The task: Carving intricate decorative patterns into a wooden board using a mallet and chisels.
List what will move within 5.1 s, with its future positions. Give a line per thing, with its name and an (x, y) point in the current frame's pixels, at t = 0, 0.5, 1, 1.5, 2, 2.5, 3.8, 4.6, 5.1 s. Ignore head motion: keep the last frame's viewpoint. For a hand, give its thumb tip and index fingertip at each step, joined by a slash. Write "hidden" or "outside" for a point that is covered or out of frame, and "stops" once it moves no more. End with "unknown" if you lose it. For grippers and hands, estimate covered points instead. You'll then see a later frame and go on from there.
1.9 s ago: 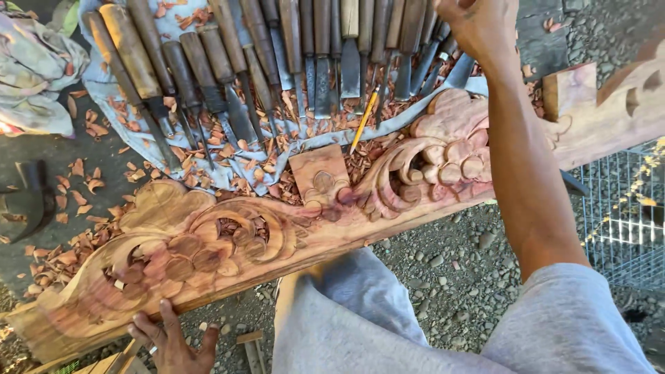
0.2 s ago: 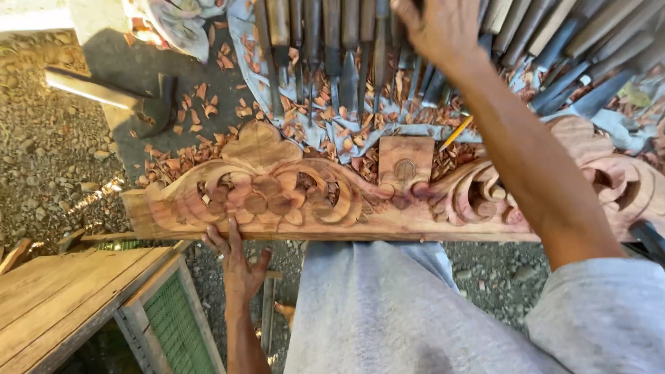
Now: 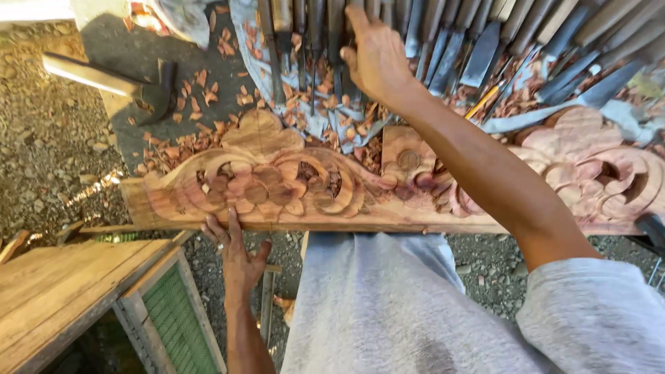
flat chisel with brown wooden handle: (353, 57) (339, 121) (319, 206) (349, 191) (347, 184) (349, 186) (345, 193) (365, 261) (373, 186)
left hand: (268, 241)/(230, 206) (264, 237)/(223, 206) (253, 284)/(293, 227) (352, 287)/(330, 225) (354, 254)/(331, 218) (356, 259)/(333, 219) (359, 249)/(334, 214) (363, 306)/(377, 260) (252, 296)/(260, 281)
right hand: (341, 47)/(349, 17) (343, 118)/(338, 99) (306, 278)/(289, 253) (324, 251)/(333, 254) (331, 239)/(337, 244) (336, 235)/(340, 241) (338, 231)/(347, 238) (369, 281)/(375, 295) (372, 203)/(377, 184)

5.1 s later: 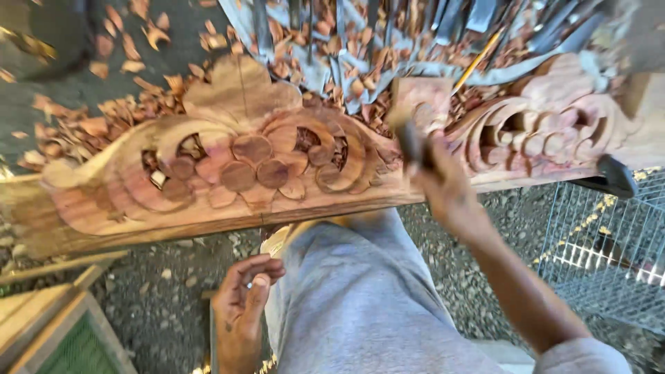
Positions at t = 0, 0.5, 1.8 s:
flat chisel with brown wooden handle: (414, 145) outside outside
left hand: (265, 277)/(269, 258) (260, 261)/(251, 240) (279, 168)/(240, 156)
right hand: (406, 165)/(408, 143) outside (526, 70)/(549, 47)

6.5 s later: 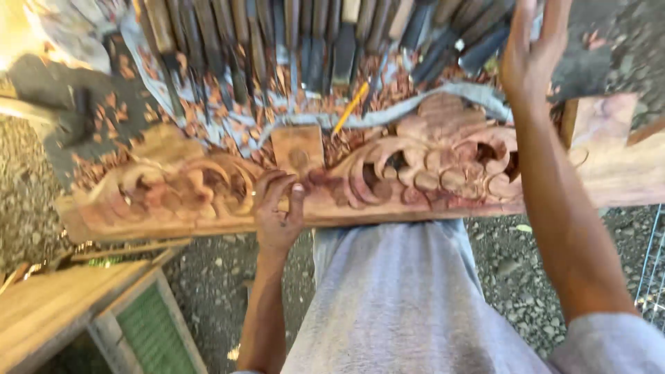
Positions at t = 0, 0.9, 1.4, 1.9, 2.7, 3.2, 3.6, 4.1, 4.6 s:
claw hammer: (47, 116) (47, 116) (47, 116) (47, 116) (47, 116) (47, 116) (47, 116) (38, 88) (25, 85)
gouge with long dark handle: hidden outside hidden hidden (353, 240) (356, 239) (358, 205) (374, 191) (339, 168)
left hand: (299, 180)/(294, 173) (328, 112)/(329, 104) unknown

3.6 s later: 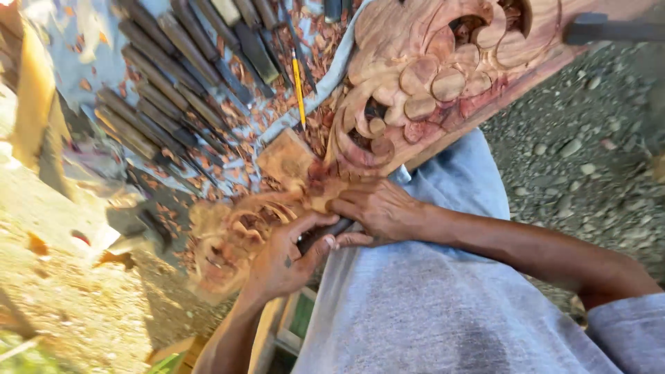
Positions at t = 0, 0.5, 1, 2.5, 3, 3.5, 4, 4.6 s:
claw hammer: (140, 229) (142, 242) (142, 239) (142, 240) (139, 237) (133, 233) (208, 199) (219, 191)
gouge with long dark handle: (343, 218) (359, 184) (295, 204) (295, 113) (295, 115) (294, 115) (295, 118) (301, 119)
left hand: (333, 244)/(336, 225) (152, 249)/(136, 236) (144, 254)/(128, 248) (208, 200)/(196, 197) (203, 198)/(193, 193) (206, 187)/(194, 184) (220, 162)/(212, 164) (238, 167)/(244, 167)
right hand: (338, 251)/(339, 215) (351, 207)/(353, 176) (284, 226)/(285, 202) (283, 124)/(291, 96) (284, 129)/(290, 96) (285, 129)/(292, 99) (283, 131)/(291, 104) (288, 135)/(294, 109)

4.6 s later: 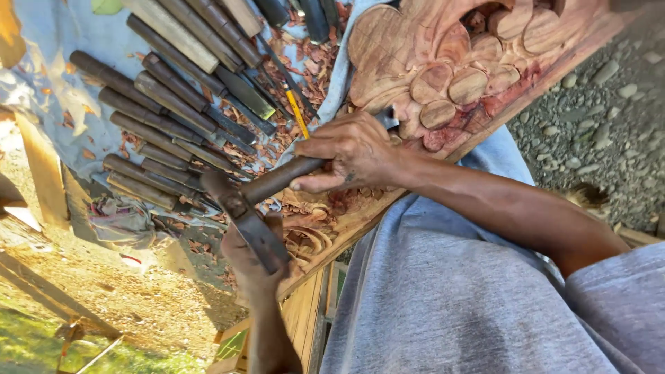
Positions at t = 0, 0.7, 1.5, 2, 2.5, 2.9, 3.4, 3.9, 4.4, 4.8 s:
claw hammer: (249, 229) (182, 271) (241, 233) (156, 285) (157, 290) (218, 254) (124, 308) (230, 242) (175, 266) (248, 231)
gouge with long dark handle: (312, 161) (302, 165) (308, 163) (304, 163) (301, 165) (304, 164) (301, 165) (297, 160) (301, 163) (305, 164)
left hand: (256, 232)/(261, 230) (228, 251)/(194, 249) (239, 233)/(230, 228) (200, 254)/(180, 260) (205, 258)/(189, 265) (241, 232)/(212, 231) (175, 272)/(163, 281) (217, 235)/(217, 229) (200, 246)/(202, 235) (251, 244)/(233, 229)

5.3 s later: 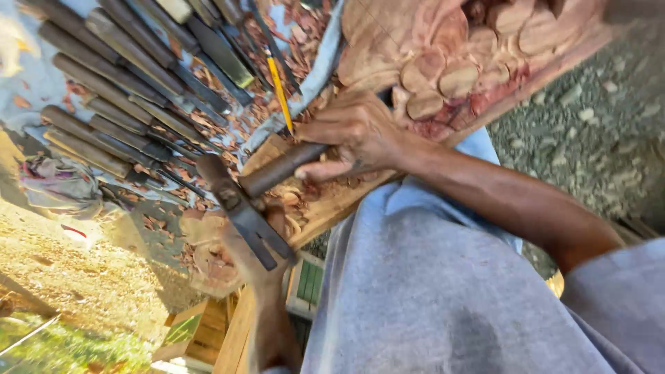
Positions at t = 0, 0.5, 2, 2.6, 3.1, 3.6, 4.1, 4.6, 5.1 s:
claw hammer: (247, 218) (275, 231) (272, 215) (276, 195) (279, 178) (279, 178) (279, 178) (279, 178) hidden
gouge with long dark handle: (312, 149) (334, 167) (557, 50) (316, 152) (321, 146) (322, 156) (322, 154) (327, 168) (335, 161)
left hand: (246, 218)/(254, 223) (289, 224)/(282, 224) (283, 240)/(261, 201) (301, 177)/(304, 151) (306, 163)/(308, 143) (307, 170)/(307, 149) (310, 174)/(309, 150) (260, 187)/(271, 159) (273, 200)/(288, 182)
right hand: (304, 168)/(303, 136) (324, 191)/(318, 161) (477, 77)/(503, 26) (304, 192)/(318, 150) (308, 184)/(324, 141) (315, 192)/(319, 144) (315, 180)/(323, 143) (321, 179)/(338, 155) (333, 202)/(350, 161)

